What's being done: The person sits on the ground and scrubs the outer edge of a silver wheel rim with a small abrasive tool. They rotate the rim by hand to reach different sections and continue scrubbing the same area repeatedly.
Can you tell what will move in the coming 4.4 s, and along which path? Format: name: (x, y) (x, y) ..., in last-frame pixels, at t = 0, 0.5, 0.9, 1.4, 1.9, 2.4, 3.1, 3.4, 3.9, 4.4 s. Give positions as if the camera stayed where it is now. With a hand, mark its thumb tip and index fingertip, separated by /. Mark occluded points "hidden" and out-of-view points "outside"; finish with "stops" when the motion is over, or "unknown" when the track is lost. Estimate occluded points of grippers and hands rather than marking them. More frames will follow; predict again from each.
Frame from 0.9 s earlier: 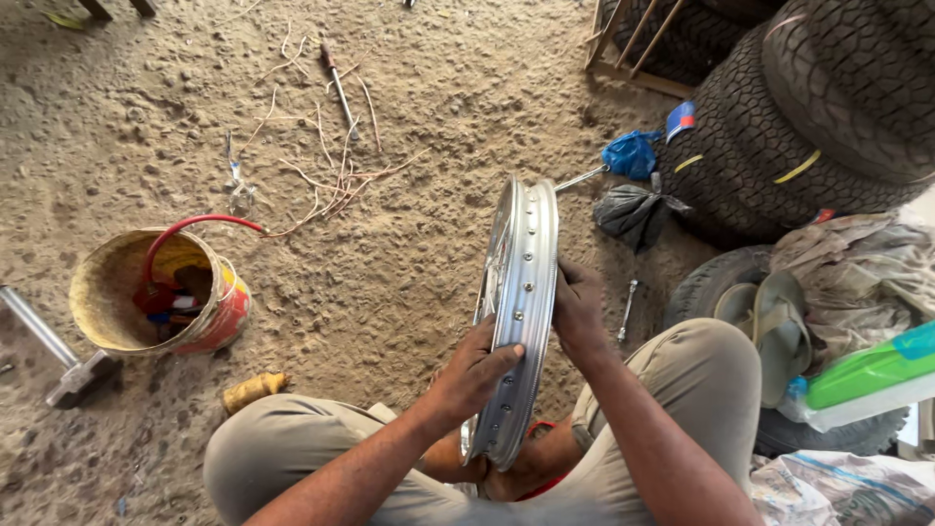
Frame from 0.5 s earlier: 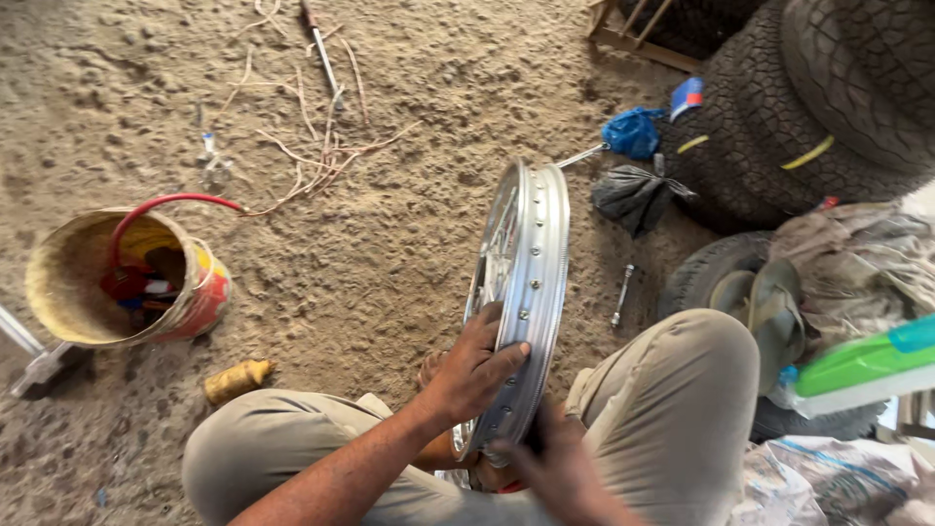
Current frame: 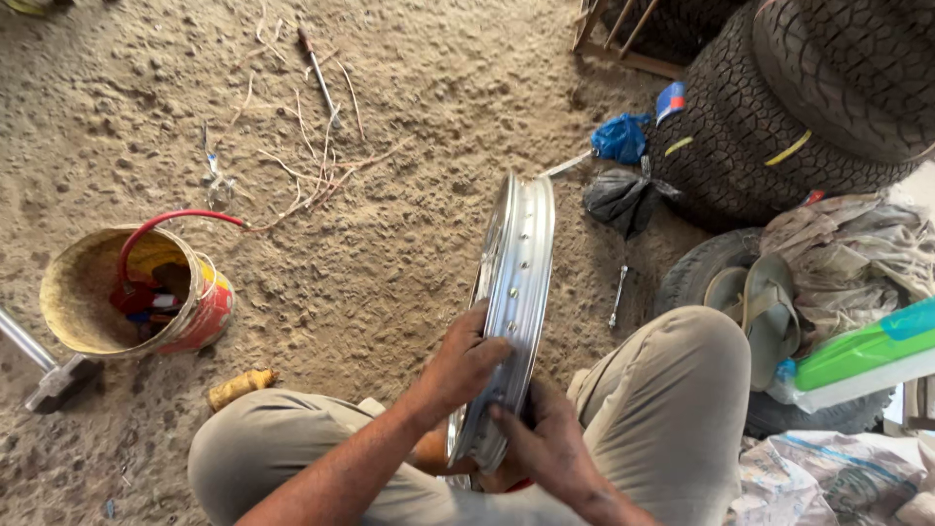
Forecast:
left hand: (503, 345)/(512, 333) (522, 366)/(504, 323) (522, 363)/(513, 333) (523, 359)/(523, 343) (524, 357)/(524, 342) (526, 358)/(521, 344) (527, 359)/(529, 343) (526, 359)/(517, 341) (520, 390)/(521, 359) (516, 394)/(517, 359)
right hand: (496, 413)/(501, 400) (570, 370)/(555, 365) (554, 361)/(547, 358) (570, 339)/(576, 307) (550, 344)/(540, 332) (523, 408)/(527, 384) (568, 356)/(565, 358) (536, 388)/(530, 397) (544, 377)/(541, 373) (546, 369)/(557, 368)

